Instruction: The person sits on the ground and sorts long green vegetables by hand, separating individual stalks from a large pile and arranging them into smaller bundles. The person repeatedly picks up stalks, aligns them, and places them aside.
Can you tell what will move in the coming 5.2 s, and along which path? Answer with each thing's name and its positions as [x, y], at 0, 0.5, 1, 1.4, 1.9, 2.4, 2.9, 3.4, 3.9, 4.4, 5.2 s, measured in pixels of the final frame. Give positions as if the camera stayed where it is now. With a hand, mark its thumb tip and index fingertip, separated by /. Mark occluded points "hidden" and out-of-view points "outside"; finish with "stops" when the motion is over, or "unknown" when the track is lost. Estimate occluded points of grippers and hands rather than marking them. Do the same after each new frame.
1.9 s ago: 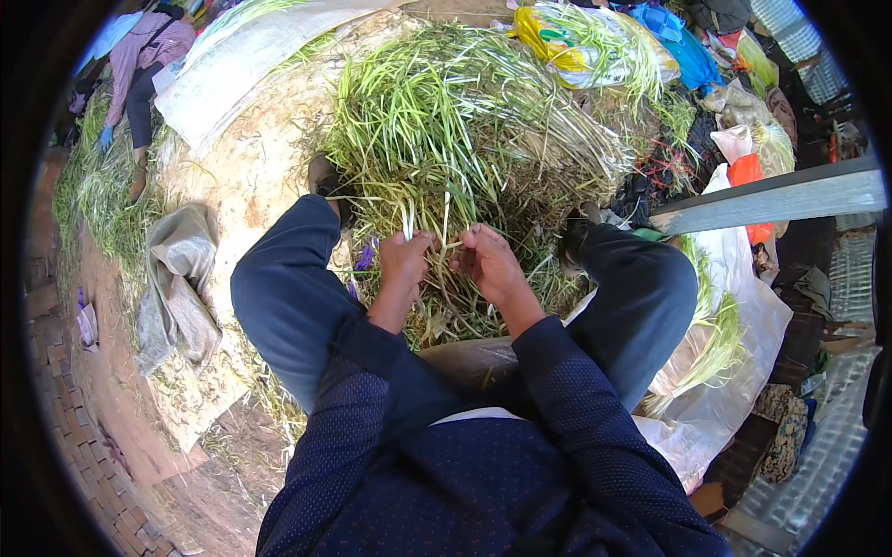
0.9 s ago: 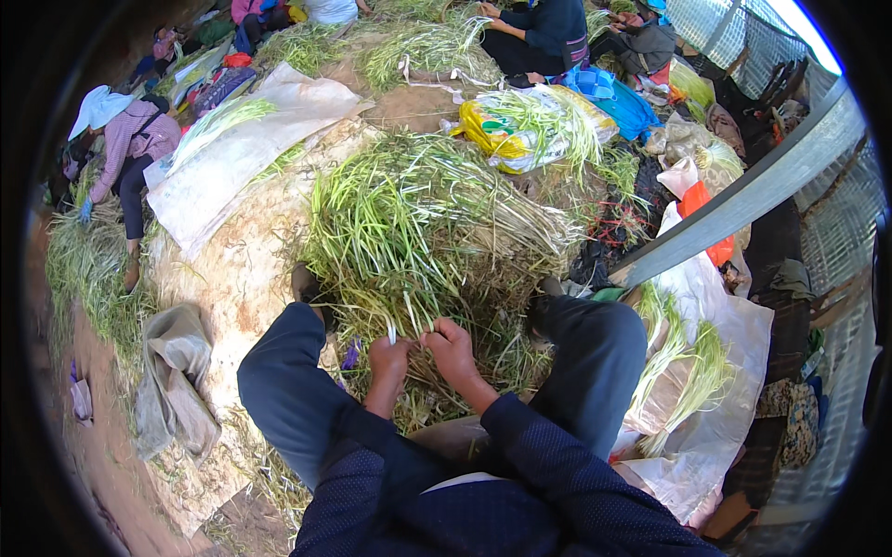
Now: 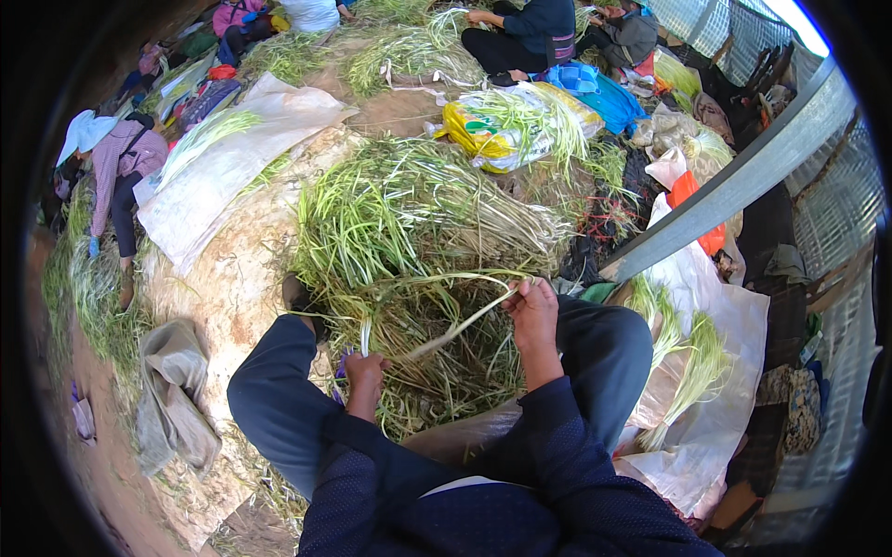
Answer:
bundle of peeled pale stalks: [365, 343] [395, 343] [334, 334] [332, 339] [298, 336] [185, 345] [306, 360] [378, 362] [375, 352] [385, 348] [384, 350]
long green leafy stalk: [481, 278] [419, 328] [398, 353] [376, 357] [366, 356] hidden hidden hidden hidden hidden hidden
long green leafy stalk: hidden hidden hidden hidden hidden hidden hidden [429, 292] [444, 286] [412, 325] [403, 323]
left hand: [376, 351]/[375, 356] [412, 347]/[416, 351] [352, 329]/[361, 330] [349, 332]/[359, 333] [315, 325]/[324, 324] [157, 329]/[168, 313] [273, 328]/[289, 304] [390, 347]/[403, 341] [385, 335]/[399, 336] [401, 336]/[408, 336] [410, 347]/[405, 352]
right hand: [522, 285]/[522, 289] [422, 342]/[423, 344] [449, 336]/[450, 341] [451, 350]/[455, 334] [402, 378]/[410, 378] [437, 383]/[443, 381] [434, 348]/[434, 345] [440, 317]/[449, 306] [459, 309]/[462, 307] [432, 354]/[432, 349] [413, 333]/[415, 345]

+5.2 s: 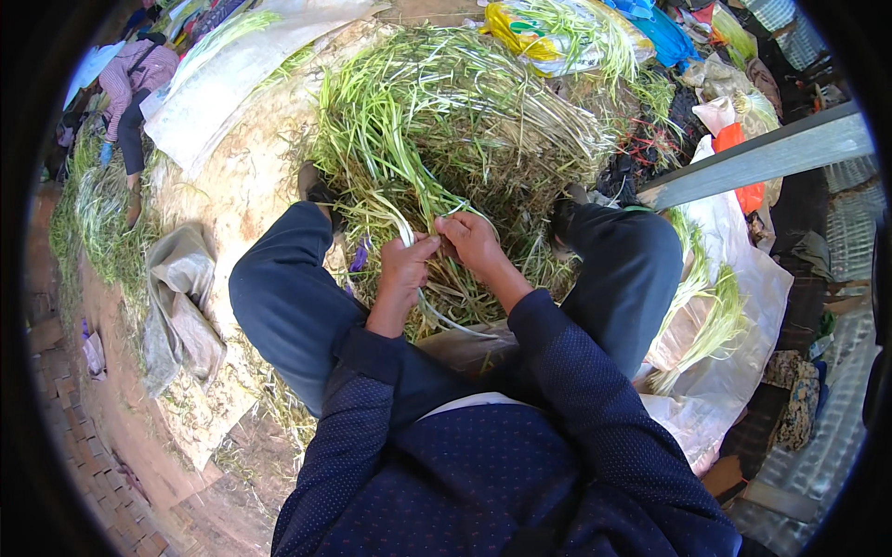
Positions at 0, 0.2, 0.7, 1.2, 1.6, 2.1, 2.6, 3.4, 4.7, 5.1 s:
bundle of peeled pale stalks: [407, 240] [408, 239] [404, 239] [406, 238] [399, 240] [410, 243] [381, 239] [385, 233] [345, 238] [348, 233]
long green leafy stalk: [431, 212] [428, 213] [440, 221] [436, 219] [434, 218] [462, 219] [473, 211] [424, 203] [365, 221] [383, 229]
left hand: [436, 237]/[430, 244] [438, 238]/[433, 245] [429, 240]/[428, 246] [433, 237]/[431, 242] [428, 234]/[425, 239] [431, 236]/[432, 240] [407, 233]/[411, 234] [407, 229]/[408, 233] [336, 202]/[346, 201] [365, 210]/[374, 211]
right hand: [440, 223]/[442, 237] [436, 223]/[437, 232] [451, 225]/[452, 231] [447, 234]/[448, 240] [452, 233]/[454, 236] [481, 211]/[480, 214] [494, 206]/[493, 211] [455, 224]/[452, 228] [460, 224]/[456, 226] [403, 239]/[400, 252]

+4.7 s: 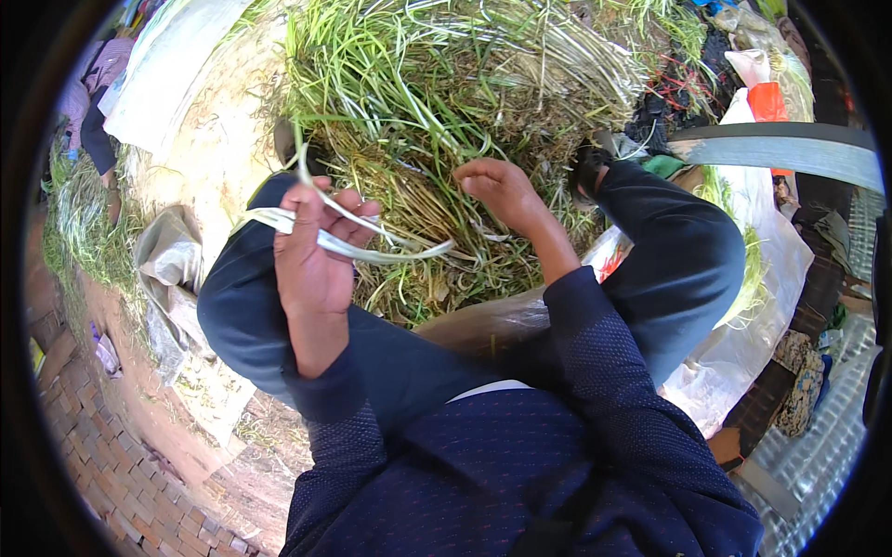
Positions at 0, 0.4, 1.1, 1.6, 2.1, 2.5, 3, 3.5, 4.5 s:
bundle of peeled pale stalks: [323, 238] [328, 226] [288, 267] [318, 248] [356, 241] [369, 229] [399, 217] [395, 219] [388, 217]
long green leafy stalk: [346, 212] [372, 212] [304, 245] hidden hidden hidden hidden hidden hidden
long green leafy stalk: hidden hidden hidden [479, 175] [533, 118] [466, 188] [444, 200] [447, 203] [470, 202]
left hand: [304, 196]/[319, 187] [345, 195]/[358, 191] [252, 231]/[267, 218] [264, 211]/[277, 164] [361, 197]/[378, 190] [392, 202]/[402, 198] [428, 207]/[428, 218] [427, 215]/[420, 217] [418, 216]/[419, 215]
right hand: [468, 183]/[464, 184] [398, 223]/[396, 235] [511, 212]/[514, 220] [491, 195]/[500, 198] [582, 127]/[572, 138] [495, 194]/[496, 200] [447, 233]/[446, 235] [450, 222]/[451, 231] [471, 211]/[472, 218]

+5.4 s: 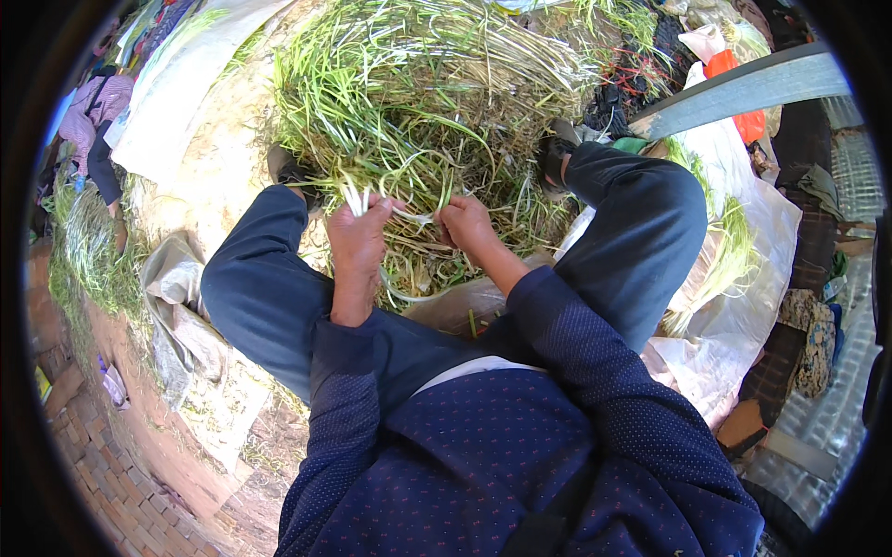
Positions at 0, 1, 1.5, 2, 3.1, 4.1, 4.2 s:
bundle of peeled pale stalks: [358, 209] [334, 223] [240, 273] [306, 225] [315, 231] [339, 203] [339, 203]
long green leafy stalk: [411, 213] [381, 234] [248, 263] [342, 212] hidden hidden hidden
left hand: [385, 200]/[384, 200] [361, 212]/[368, 210] [168, 226]/[181, 212] [321, 200]/[327, 198] [266, 181]/[277, 156] [366, 183]/[374, 185] [367, 184]/[376, 186]
right hand: [442, 213]/[438, 221] [388, 228]/[384, 208] [483, 216]/[490, 219] [362, 234]/[362, 238] [431, 201]/[439, 192] [436, 198]/[425, 196] [432, 201]/[421, 198]

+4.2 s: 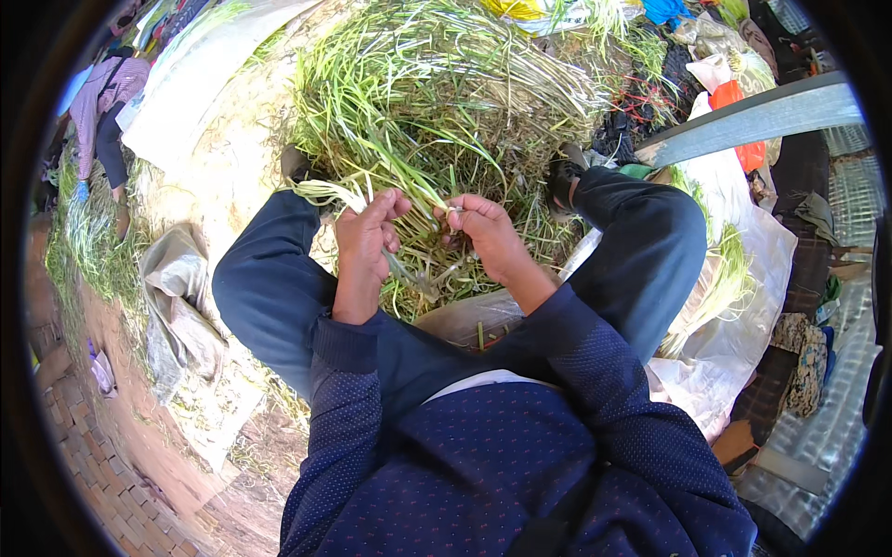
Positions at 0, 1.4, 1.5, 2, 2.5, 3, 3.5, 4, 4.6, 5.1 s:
bundle of peeled pale stalks: [360, 209] [399, 207] [396, 205] [369, 206] [403, 210] [398, 211] [397, 210] [402, 212] [372, 208] [335, 212]
long green leafy stalk: [425, 198] [427, 187] [433, 188] [414, 206] [431, 193] [464, 181] [462, 169] [423, 201] [395, 185] [392, 220]
left hand: [389, 192]/[396, 195] [426, 213]/[421, 213] [422, 212]/[420, 213] [395, 198]/[390, 199] [428, 220]/[428, 217] [428, 212]/[423, 211] [421, 209]/[426, 211] [428, 214]/[429, 218] [402, 202]/[405, 202] [361, 198]/[359, 196]
right hand: [452, 215]/[440, 211] [442, 208]/[440, 209] [445, 205]/[444, 205] [492, 224]/[493, 211] [441, 210]/[437, 217] [472, 180]/[471, 183] [466, 191]/[467, 197] [436, 222]/[442, 228] [493, 220]/[501, 208] [422, 240]/[429, 247]

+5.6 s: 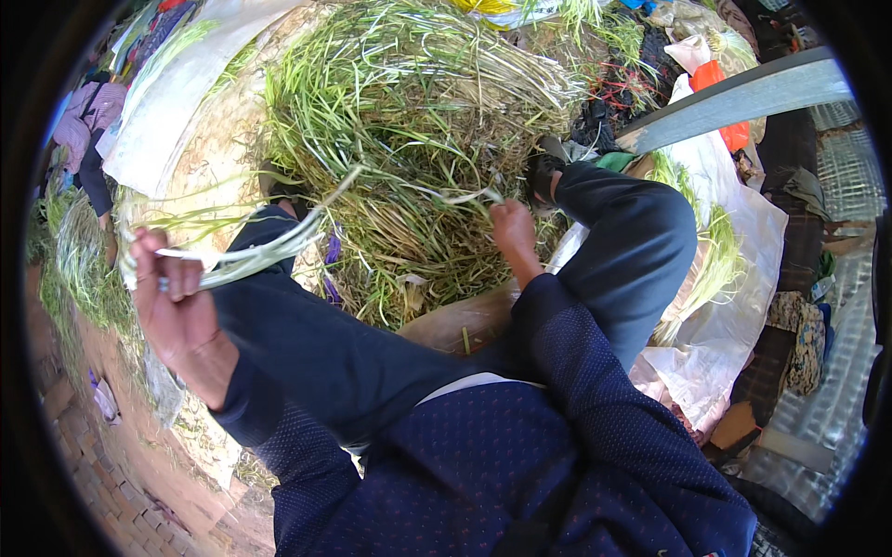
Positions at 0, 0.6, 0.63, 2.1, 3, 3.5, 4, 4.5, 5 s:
bundle of peeled pale stalks: [209, 267] [278, 257] [280, 255] [303, 245] [312, 240] [311, 240] [303, 249] [311, 243] [322, 242]
handful of unpeeled green stalks: hidden hidden hidden hidden [373, 211] [368, 235] [353, 175] [408, 187] [408, 187]
left hand: [134, 248]/[142, 235] [217, 218]/[226, 185] [221, 215]/[230, 183] [296, 206]/[307, 194] [308, 207]/[320, 197] [312, 207]/[322, 198] [295, 210]/[306, 197] [314, 209]/[320, 203] [327, 209]/[336, 202]
right hand: [493, 207]/[498, 213] [451, 214]/[456, 205] [446, 215]/[451, 206] [428, 200]/[423, 192] [383, 247]/[393, 234] [371, 251]/[383, 252] [372, 200]/[366, 202] [457, 205]/[456, 200] [460, 186]/[462, 177]

